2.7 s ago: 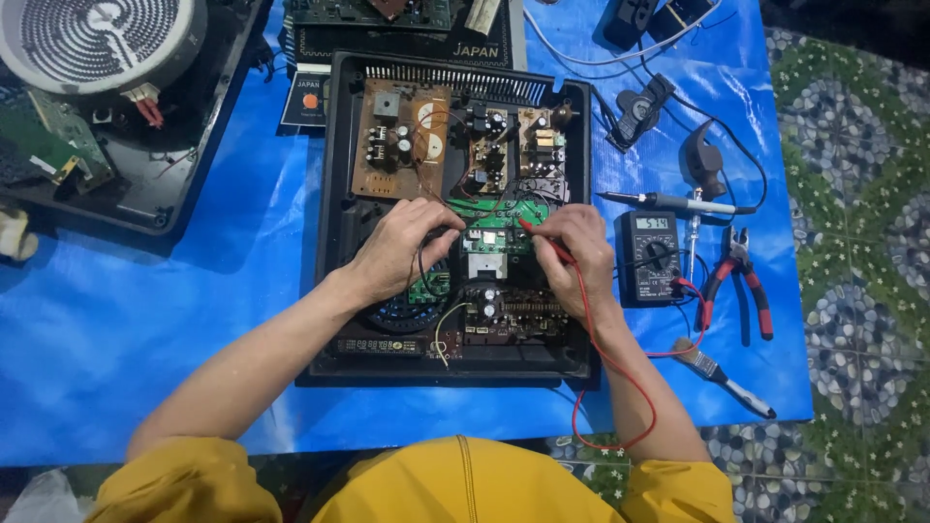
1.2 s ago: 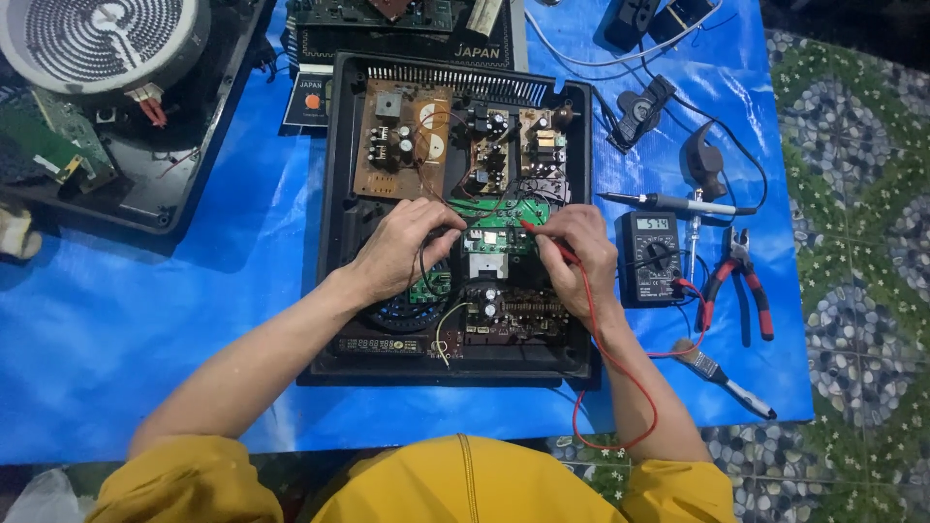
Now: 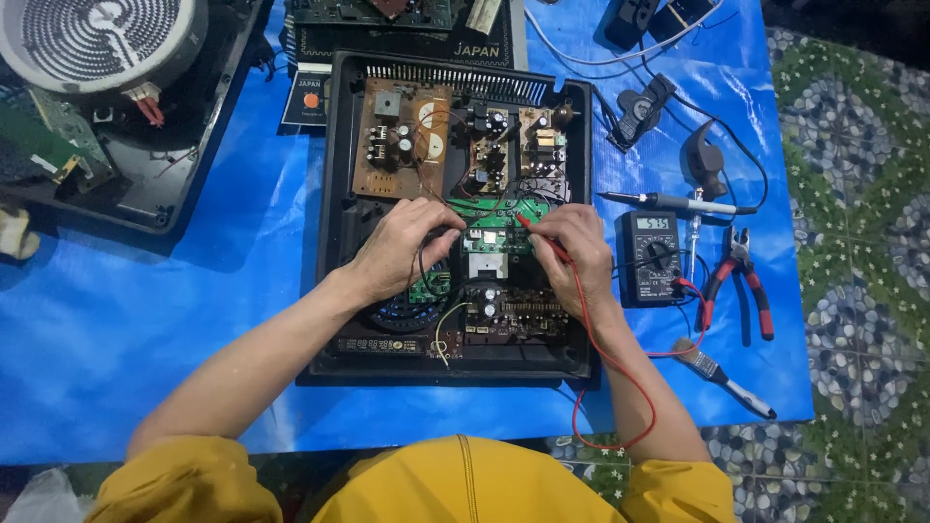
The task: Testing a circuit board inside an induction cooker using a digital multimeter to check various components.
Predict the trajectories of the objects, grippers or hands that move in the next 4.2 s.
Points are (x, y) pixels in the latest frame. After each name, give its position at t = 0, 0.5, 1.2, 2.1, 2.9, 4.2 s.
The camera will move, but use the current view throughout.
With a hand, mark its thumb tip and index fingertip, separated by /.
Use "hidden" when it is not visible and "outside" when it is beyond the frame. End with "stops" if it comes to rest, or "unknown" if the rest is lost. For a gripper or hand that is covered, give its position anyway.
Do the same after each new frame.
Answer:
red multimeter probe: (545, 238) (545, 237) (522, 238) (523, 240) (536, 239) (544, 240)
right hand: (531, 233)/(529, 228) (532, 232)/(529, 224) (507, 238)/(504, 229) (514, 238)/(509, 231) (525, 237)/(525, 232) (532, 235)/(533, 232)

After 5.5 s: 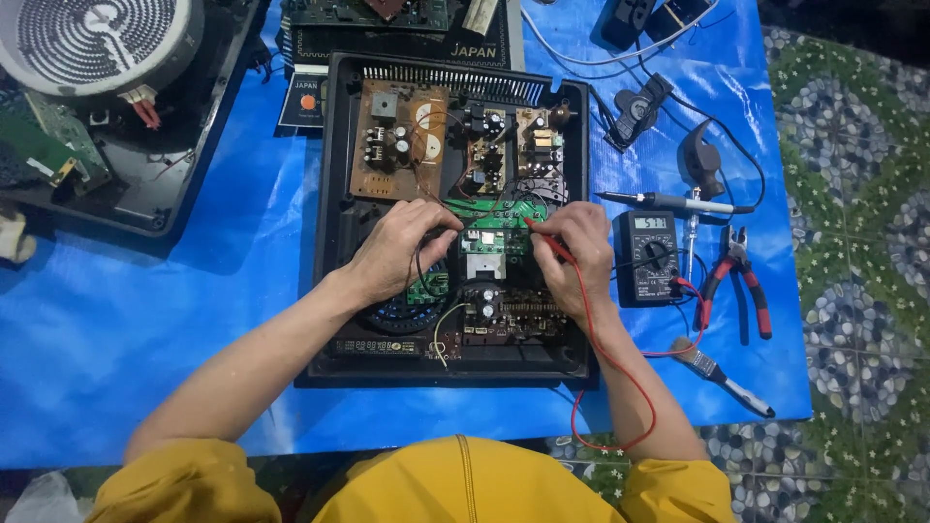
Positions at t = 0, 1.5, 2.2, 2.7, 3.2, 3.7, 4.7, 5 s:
right hand: (533, 232)/(533, 227) (524, 231)/(522, 225) (520, 237)/(517, 231) (516, 237)/(515, 231) (517, 238)/(514, 231) (527, 237)/(524, 234) (537, 230)/(534, 227) (534, 230)/(533, 227)

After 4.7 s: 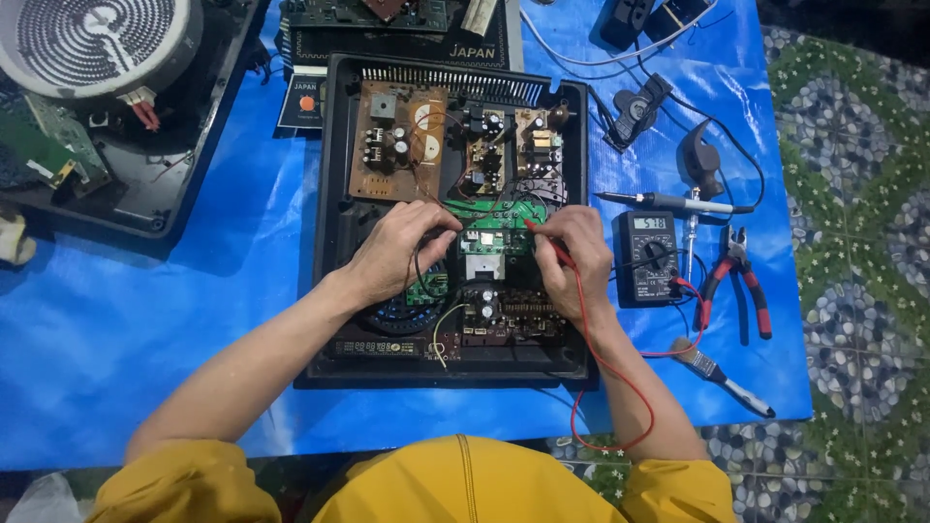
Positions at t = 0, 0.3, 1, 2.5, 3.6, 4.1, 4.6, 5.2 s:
right hand: (537, 230)/(534, 227) (534, 230)/(533, 227) (529, 232)/(525, 231) (525, 234)/(523, 231) (529, 240)/(527, 241) (523, 240)/(520, 240) (531, 238)/(529, 238) (530, 238)/(528, 238)

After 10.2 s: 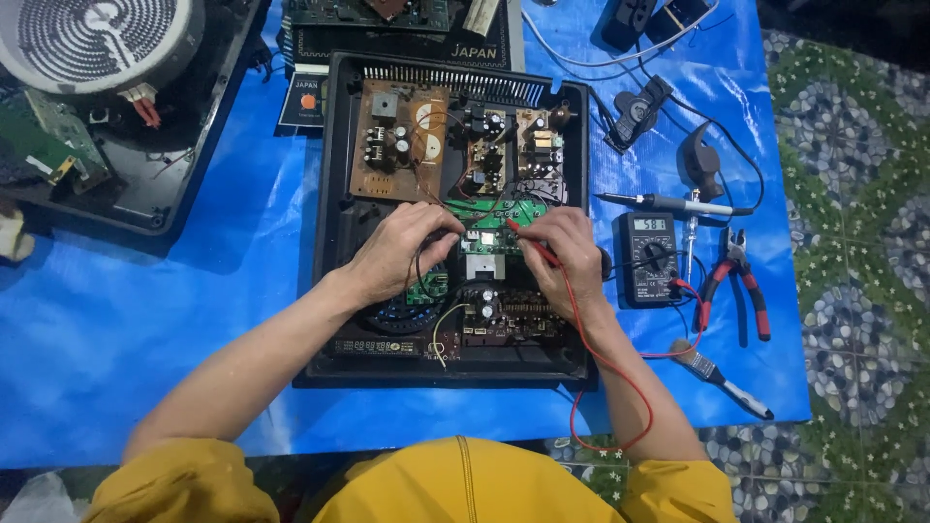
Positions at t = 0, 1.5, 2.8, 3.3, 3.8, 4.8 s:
black multimeter probe: (437, 234) (455, 239) stops
left hand: (456, 237)/(458, 232) (473, 244)/(483, 228) stops

